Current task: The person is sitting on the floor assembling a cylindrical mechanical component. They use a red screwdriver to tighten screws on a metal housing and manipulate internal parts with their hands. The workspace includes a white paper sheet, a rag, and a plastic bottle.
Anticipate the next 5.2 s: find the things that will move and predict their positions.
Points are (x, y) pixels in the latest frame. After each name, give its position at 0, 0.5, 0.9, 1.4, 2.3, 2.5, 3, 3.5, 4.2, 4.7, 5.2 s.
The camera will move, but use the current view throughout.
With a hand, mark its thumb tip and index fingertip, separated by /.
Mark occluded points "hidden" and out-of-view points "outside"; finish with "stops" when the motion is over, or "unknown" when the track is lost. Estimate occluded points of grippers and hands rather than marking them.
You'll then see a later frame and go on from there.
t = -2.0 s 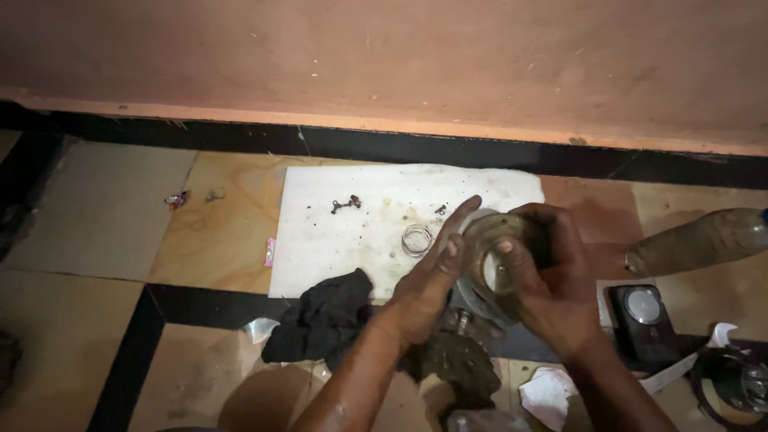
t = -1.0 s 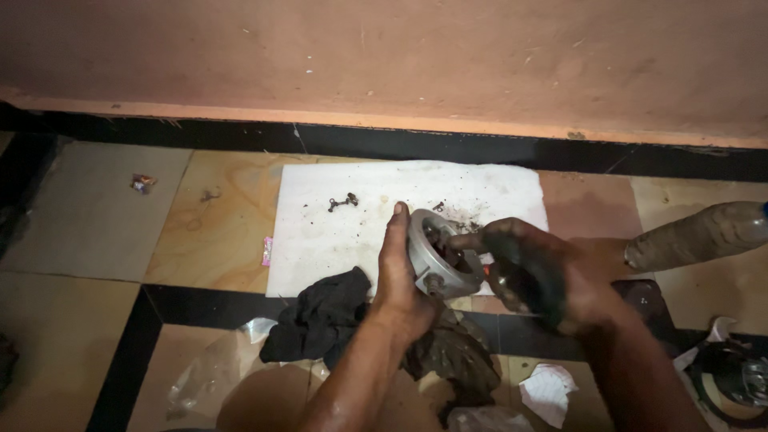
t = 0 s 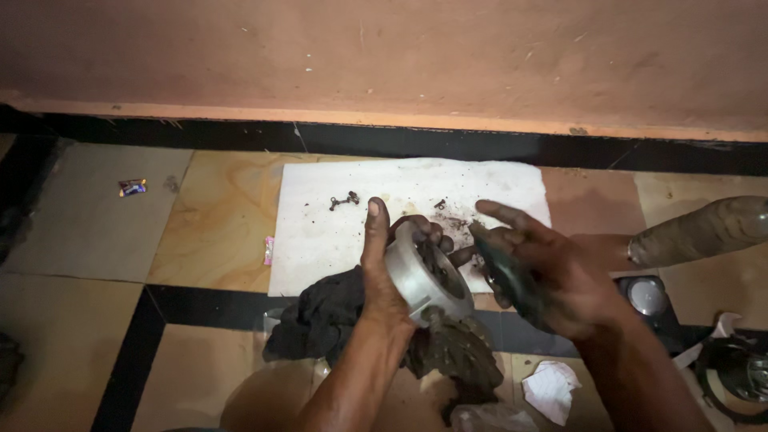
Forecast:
silver cylindrical metal housing: (426, 275) (415, 264) (403, 284) (432, 317) (454, 348) (451, 345) (454, 321) (461, 281) (460, 291) (443, 284) (445, 288)
dark rubber diaphragm with metal center: (509, 275) (520, 247) (461, 260) (500, 339) (500, 368) (491, 360) (483, 320) (490, 262) (478, 265) (474, 271) (476, 273)
left hand: (369, 209)/(423, 236) (342, 207)/(403, 221) (344, 209)/(406, 234) (378, 230)/(448, 266) (425, 287)/(469, 292) (413, 279)/(461, 287) (423, 265)/(457, 266) (442, 249)/(471, 209) (415, 234)/(469, 214) (414, 241)/(473, 210) (425, 263)/(482, 213)
right hand: (511, 244)/(480, 215) (574, 245)/(492, 215) (487, 275)/(472, 222) (497, 301)/(482, 294) (504, 318)/(502, 307) (487, 314)/(495, 299) (481, 280)/(485, 273) (494, 240)/(498, 222) (492, 252)/(486, 221) (477, 305)/(471, 241) (483, 314)/(469, 248)

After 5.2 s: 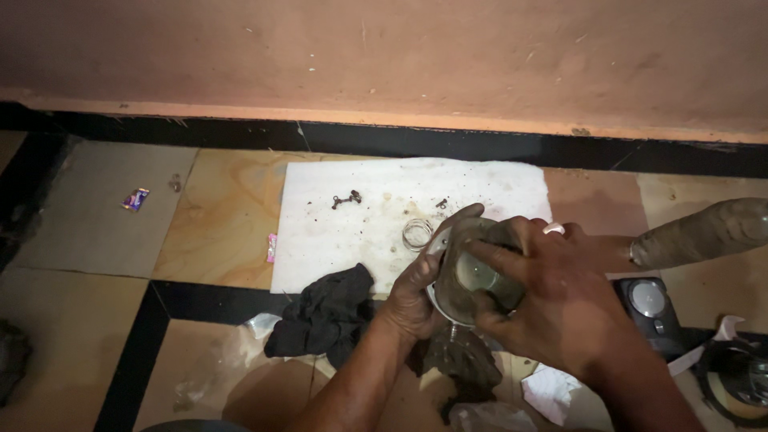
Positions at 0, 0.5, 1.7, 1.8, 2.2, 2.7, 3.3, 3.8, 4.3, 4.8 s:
silver cylindrical metal housing: (446, 284) (442, 283) (451, 319) (448, 319) (442, 285) (441, 283) (439, 289) (433, 284) (427, 284) (428, 291)
dark rubber diaphragm with metal center: (476, 270) (469, 267) (448, 293) (445, 291) (438, 261) (443, 263) stops
left hand: (427, 259)/(483, 211) (435, 258)/(471, 208) (430, 310)/(430, 268) (428, 309)/(423, 270) (439, 292)/(422, 233) (435, 295)/(419, 236) (434, 293)/(421, 235) (432, 294)/(422, 235) (413, 276)/(416, 248) (412, 258)/(416, 241)
right hand: (483, 310)/(470, 245) (476, 302)/(466, 249) (466, 271)/(469, 264) (464, 268)/(468, 259) (462, 246)/(459, 238) (463, 258)/(458, 227) (444, 288)/(459, 225) (441, 318)/(445, 228) stops

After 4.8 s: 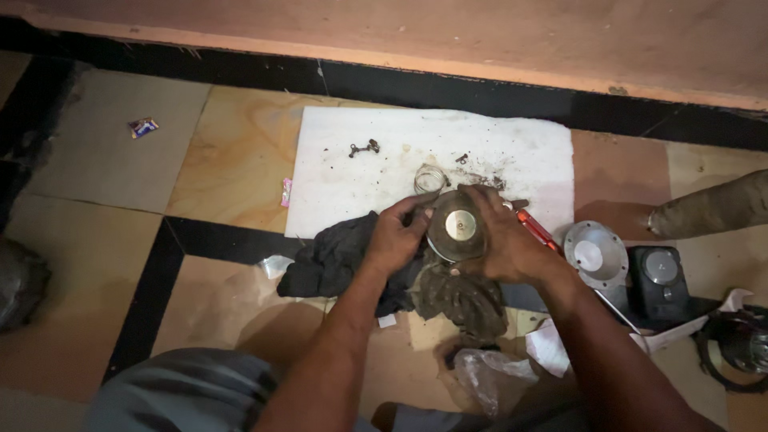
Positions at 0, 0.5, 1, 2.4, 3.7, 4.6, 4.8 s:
silver cylindrical metal housing: (444, 246) (441, 240) (440, 238) (440, 244) (450, 250) (462, 258) (463, 259)
left hand: (431, 212)/(436, 196) (433, 210)/(438, 199) (430, 213)/(437, 202) (430, 218)/(435, 210) (444, 236)/(437, 211) (456, 247)/(430, 201) (457, 246)/(444, 203)
right hand: (457, 278)/(462, 183) (448, 264)/(473, 185) (448, 266)/(474, 187) (448, 269)/(471, 188) (453, 272)/(465, 199) (491, 243)/(495, 216) (491, 250)/(484, 209)

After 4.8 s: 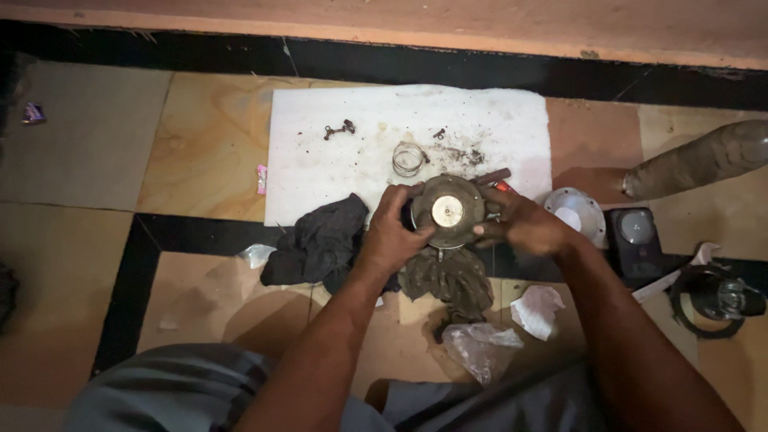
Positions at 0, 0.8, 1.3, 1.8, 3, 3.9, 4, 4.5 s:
silver cylindrical metal housing: (443, 240) (434, 235) (428, 234) stops
metal coil spring: (409, 158) (409, 158) (409, 158) (409, 158) (448, 205) stops
left hand: (436, 228)/(420, 186) (443, 236)/(420, 185) (451, 240)/(414, 177) (447, 251)/(412, 180) stops
right hand: (469, 230)/(461, 188) (470, 239)/(460, 174) (463, 236)/(461, 173) (449, 183)/(458, 124) (448, 234)/(446, 189) (444, 230)/(447, 184) (449, 228)/(446, 190) (453, 226)/(448, 188)

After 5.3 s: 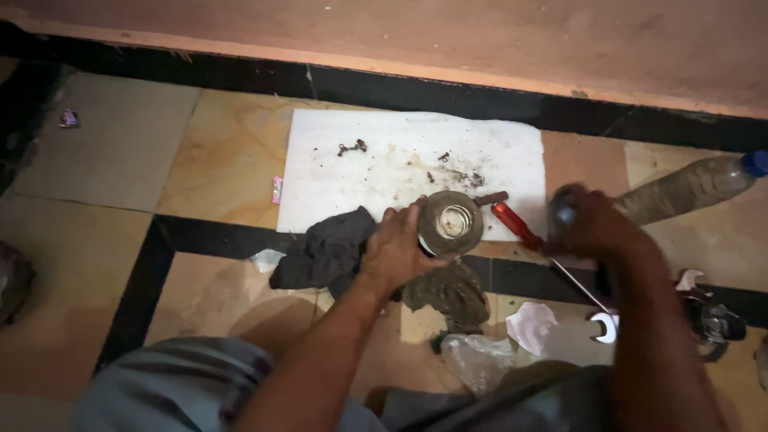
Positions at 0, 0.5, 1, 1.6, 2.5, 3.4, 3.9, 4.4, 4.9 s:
silver domed flanged cover: (564, 214) (510, 196) (511, 205) (504, 203) (451, 222) stops
left hand: (449, 264)/(418, 196) (452, 264)/(418, 197) (451, 264)/(420, 199) (451, 267)/(419, 201) (441, 263)/(416, 199) (450, 271)/(414, 204) (464, 282)/(418, 187) (462, 258)/(439, 189) (469, 259)/(444, 194)
right hand: (541, 242)/(558, 185) (516, 211)/(531, 159) (504, 230)/(522, 189) (491, 239)/(517, 190) (448, 269)/(456, 200) (441, 254)/(451, 200) (441, 251)/(448, 202) (442, 250)/(446, 200) (425, 184)/(434, 178)

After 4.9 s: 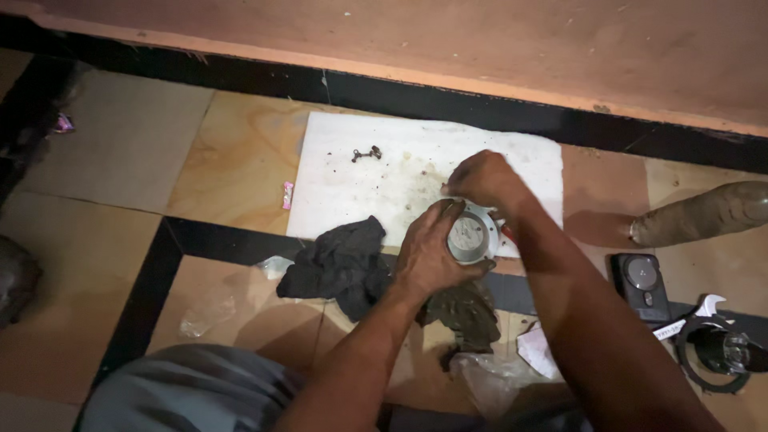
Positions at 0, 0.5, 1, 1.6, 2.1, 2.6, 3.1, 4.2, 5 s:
left hand: (488, 270)/(464, 203) (488, 267)/(462, 201) (487, 266)/(461, 199) (489, 268)/(461, 201) (486, 275)/(468, 199) (488, 271)/(468, 201) (485, 276)/(469, 200) (483, 273)/(474, 205) (477, 283)/(479, 206)
right hand: (443, 191)/(452, 184) (503, 205)/(501, 205) (497, 228)/(501, 223) (507, 243)/(499, 225) (499, 239)/(503, 236) (509, 223)/(506, 221) (503, 235)/(501, 230) (502, 235)/(498, 219) (500, 231)/(500, 229)

